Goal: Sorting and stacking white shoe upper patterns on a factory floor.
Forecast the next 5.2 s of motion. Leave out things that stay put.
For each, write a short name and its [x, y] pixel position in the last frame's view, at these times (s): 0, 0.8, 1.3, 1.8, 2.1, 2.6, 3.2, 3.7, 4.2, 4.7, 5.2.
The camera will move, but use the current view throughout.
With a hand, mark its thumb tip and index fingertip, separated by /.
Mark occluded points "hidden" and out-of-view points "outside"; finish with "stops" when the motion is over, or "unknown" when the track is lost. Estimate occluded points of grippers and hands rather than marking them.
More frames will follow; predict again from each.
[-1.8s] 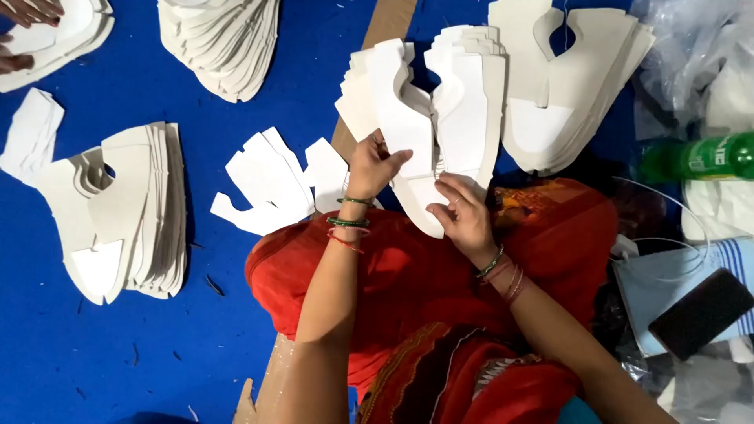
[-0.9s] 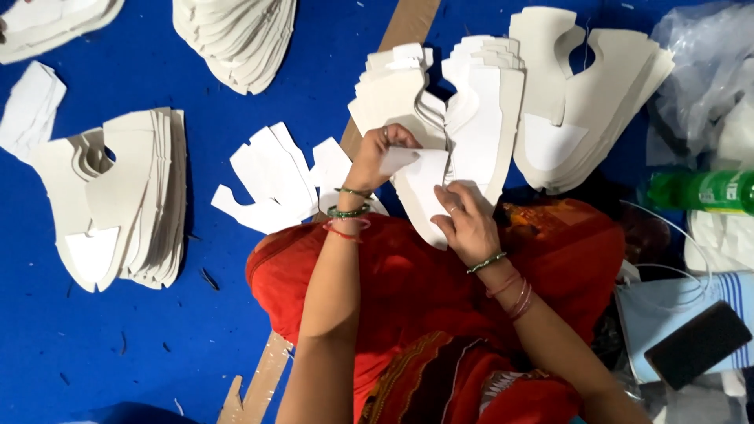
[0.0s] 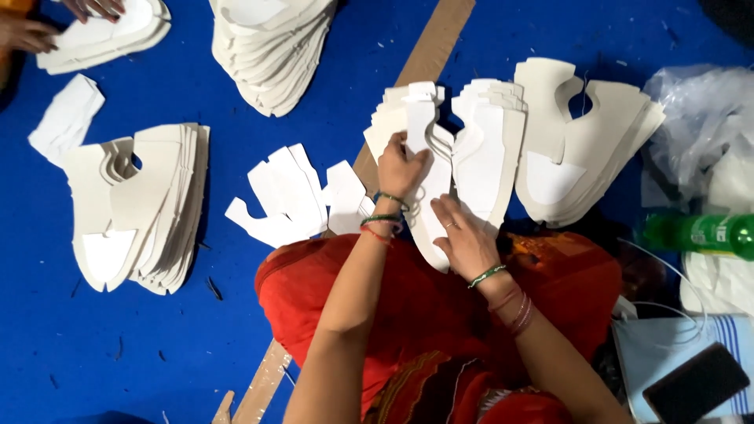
white side lining piece: [426, 159] [428, 168] [414, 134] [414, 134] [414, 134] hidden hidden hidden hidden hidden hidden
beige shoe upper with white toe patch: [568, 139] [568, 139] [555, 126] [546, 121] [596, 89] [451, 184] [454, 179] [448, 169] stops
white side lining piece: [344, 194] [344, 194] [344, 194] [344, 194] [344, 194] [344, 194] [328, 155] [546, 177] [515, 169] [502, 163] [496, 156]
left hand: [427, 151]/[410, 139] [425, 122]/[425, 109] [409, 162]/[393, 127] [412, 173]/[413, 151] [469, 164]/[446, 117] [420, 198]/[390, 163] [326, 155]/[318, 149] [364, 157]/[362, 144] [463, 237]/[460, 215] [459, 239]/[464, 222] [461, 239]/[466, 219]
right hand: [437, 240]/[436, 205] [435, 240]/[431, 202] [552, 149]/[572, 148] [551, 149]/[559, 143] [641, 82]/[669, 64] [486, 217]/[517, 182] [500, 226]/[542, 196] [513, 214]/[515, 193] [501, 201]/[513, 179] [496, 188]/[506, 172] [496, 183]/[505, 171]

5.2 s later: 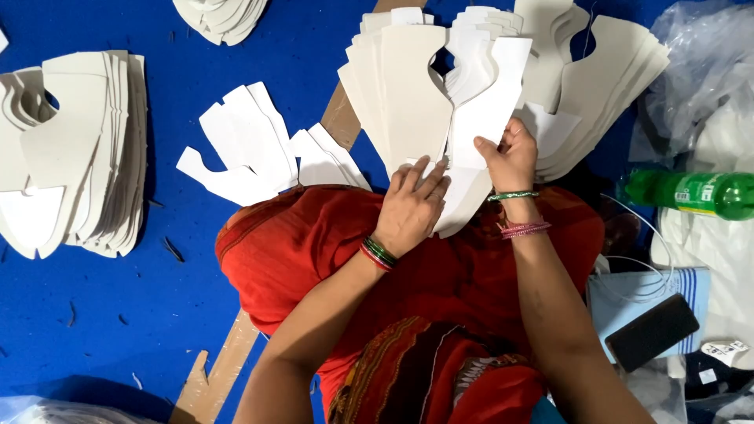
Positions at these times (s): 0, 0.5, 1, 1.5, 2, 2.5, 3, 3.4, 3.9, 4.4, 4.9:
white side lining piece: [489, 108] [491, 109] [486, 101] [484, 103] [475, 122] [490, 96] stops
white side lining piece: [233, 133] [233, 133] [233, 133] [233, 133] [233, 133] [233, 133] [233, 133] [233, 101] [212, 29] [271, 53] [146, 31]
white side lining piece: hidden hidden hidden hidden hidden hidden hidden hidden [263, 5] [347, 72] [307, 105]
left hand: [438, 199]/[444, 178] [443, 180]/[457, 148] [440, 179]/[453, 150] [446, 177]/[454, 148] [442, 186]/[449, 155] [279, 90]/[275, 83] [307, 115]/[302, 110] [258, 88]/[249, 87] [231, 15]/outside [323, 42]/[309, 8] [169, 1]/outside
right hand: [477, 137]/[488, 124] [475, 134]/[488, 122] [482, 101]/[504, 69] [491, 95]/[500, 73] [473, 68]/[505, 47] [477, 97]/[517, 56] [438, 131]/[474, 88] [442, 128]/[479, 86] [420, 119]/[444, 74] [374, 73]/[376, 54] [356, 85]/[348, 22]

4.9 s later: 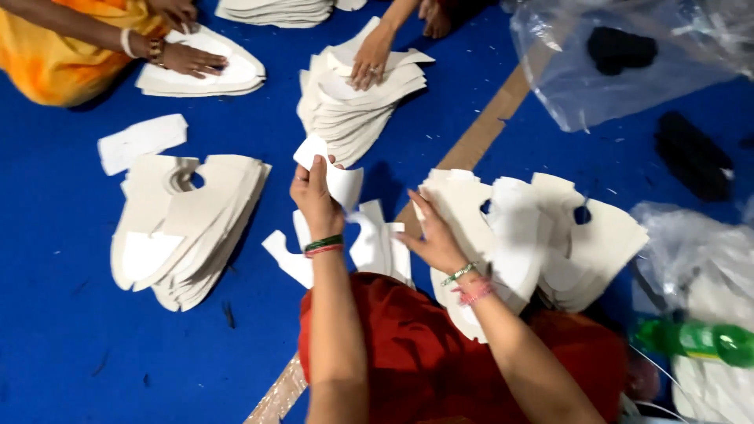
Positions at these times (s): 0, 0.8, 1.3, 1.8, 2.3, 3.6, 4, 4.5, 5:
white side lining piece: [331, 173] [460, 164] [463, 243] [462, 244] [458, 245] [446, 257] [432, 259] [430, 246] [430, 246]
beige shoe upper with white toe patch: [574, 245] [574, 245] [574, 245] [574, 245] [574, 245] [574, 245] [574, 245] [544, 255] [539, 250]
left hand: [312, 163]/[315, 160] [444, 203]/[442, 193] [448, 264]/[444, 257] [448, 264]/[437, 263] [443, 252]/[428, 251] [436, 215]/[438, 208] [451, 216]/[437, 189] [431, 268]/[432, 239] [421, 263]/[429, 251]
right hand: [404, 233]/[411, 194] [450, 294]/[458, 276] [446, 311]/[458, 294] [450, 307]/[456, 287] [448, 311]/[454, 291] [440, 318]/[446, 299] [437, 310]/[439, 286] [533, 271]/[535, 269] [524, 271]/[562, 265]

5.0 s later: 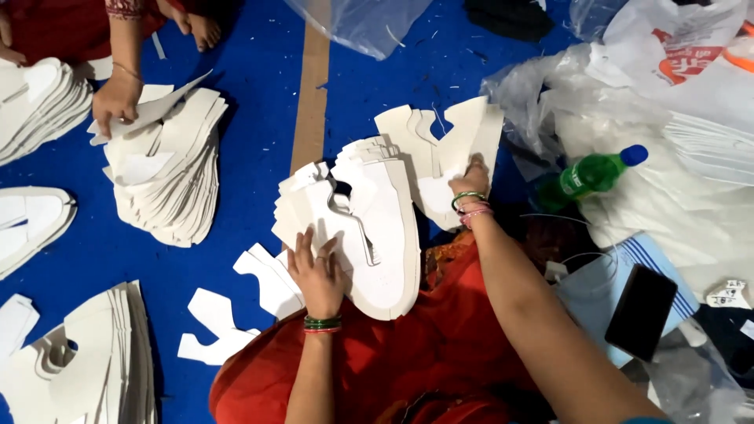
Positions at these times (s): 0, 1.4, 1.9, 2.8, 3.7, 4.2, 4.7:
white side lining piece: [266, 278] [264, 274] [230, 254] [391, 228] [381, 230] [386, 239] [388, 240]
beige shoe upper with white toe patch: [442, 165] [360, 252] [348, 254] [334, 255] stops
left hand: [333, 257]/[333, 241] [274, 285]/[263, 292] [221, 254]/[203, 257] [390, 300]/[388, 285] [386, 300]/[388, 278] [398, 300]/[394, 275] [398, 301]/[394, 276]
right hand: [452, 184]/[484, 156] [402, 267]/[433, 227] [412, 265]/[415, 241] [406, 232]/[405, 217] [394, 229]/[398, 216] [393, 204]/[392, 175] [402, 196]/[391, 184]

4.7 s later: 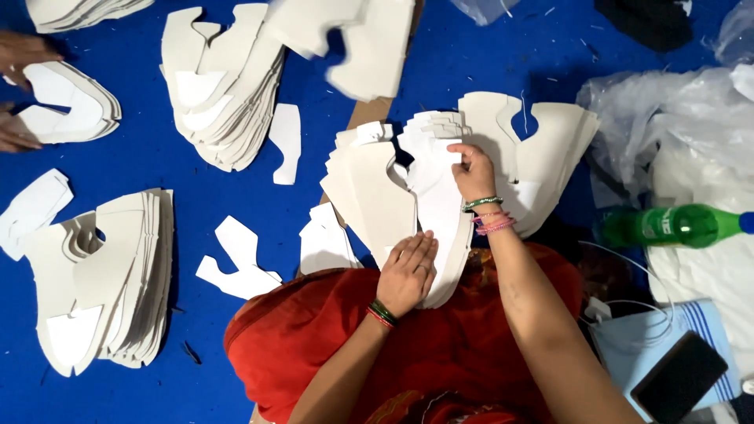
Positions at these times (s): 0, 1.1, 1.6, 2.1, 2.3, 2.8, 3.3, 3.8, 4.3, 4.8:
white side lining piece: [442, 200] [457, 174] stops
white side lining piece: [239, 247] [239, 247] [223, 207] [180, 184] [205, 161] [300, 214] stops
white side lining piece: [285, 141] [285, 141] [285, 141] [285, 141] [285, 141] [290, 96] [300, 93] [274, 137] [343, 230] [355, 227]
left hand: [431, 264]/[433, 239] [320, 194]/[313, 188] [244, 184]/[224, 192] [219, 168]/[209, 166] [237, 144]/[229, 137] [303, 131]/[299, 126] [308, 120]/[307, 123] [287, 147]/[281, 128] [336, 196]/[354, 188] [359, 213]/[370, 205]
right hand: [455, 165]/[449, 149] [553, 5]/outside [434, 175]/[458, 138] [435, 175]/[455, 137] [440, 178]/[461, 141] [433, 174]/[456, 137] [438, 169]/[462, 132] [431, 210]/[453, 171] [403, 249]/[407, 193] [385, 254]/[395, 196]

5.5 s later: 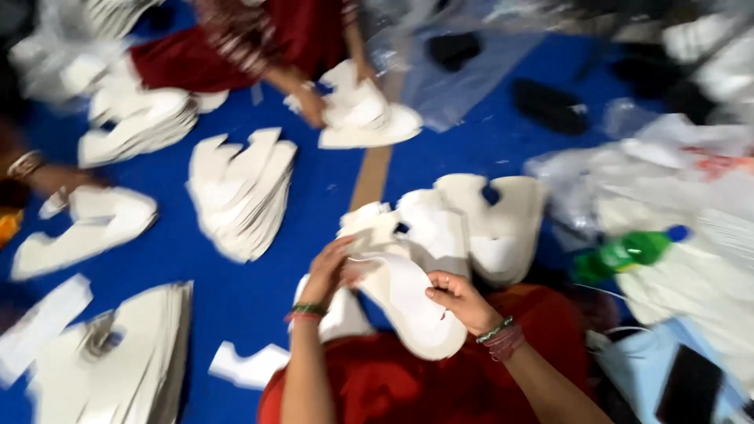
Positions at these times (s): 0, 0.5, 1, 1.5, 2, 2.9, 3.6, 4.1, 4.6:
white side lining piece: [306, 292] [306, 292] [306, 292] [306, 292] [306, 292] [306, 292] [306, 292] [306, 292] [279, 278]
white side lining piece: [406, 285] [573, 34] [400, 289] [406, 276] [403, 275] [298, 305] [302, 290] [315, 274] [252, 257]
left hand: [340, 251]/[350, 241] [322, 261]/[322, 249] [388, 292]/[395, 271] [399, 281]/[400, 272] [375, 276]/[383, 262] [333, 322]/[323, 313] [291, 293]/[283, 292] [347, 318]/[327, 310] [293, 284]/[277, 281]
right hand: [430, 290]/[421, 282] [546, 90]/[547, 87] [409, 303]/[395, 299] [418, 302]/[416, 305] [421, 273]/[413, 264] [405, 305]/[402, 300] stops

